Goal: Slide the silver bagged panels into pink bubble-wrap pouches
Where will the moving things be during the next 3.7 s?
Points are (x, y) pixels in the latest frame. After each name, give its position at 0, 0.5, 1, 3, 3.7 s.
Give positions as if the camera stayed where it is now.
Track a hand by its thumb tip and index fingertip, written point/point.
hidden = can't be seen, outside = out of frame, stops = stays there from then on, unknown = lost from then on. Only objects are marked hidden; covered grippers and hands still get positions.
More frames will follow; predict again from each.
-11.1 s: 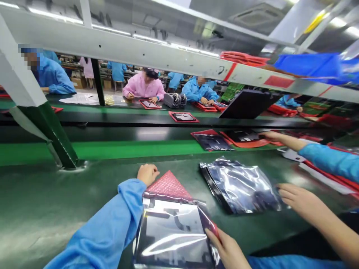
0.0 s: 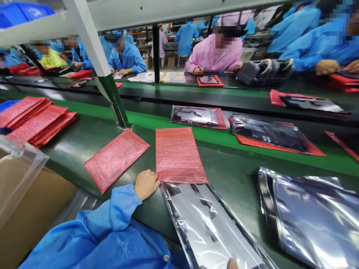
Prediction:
pink bubble-wrap pouch: (178, 155) (175, 157) (173, 167) (113, 158) (116, 150)
left hand: (157, 179)/(155, 184) (163, 189)/(160, 174) (150, 184)/(154, 176) (100, 164)/(91, 152) (175, 155)/(181, 154)

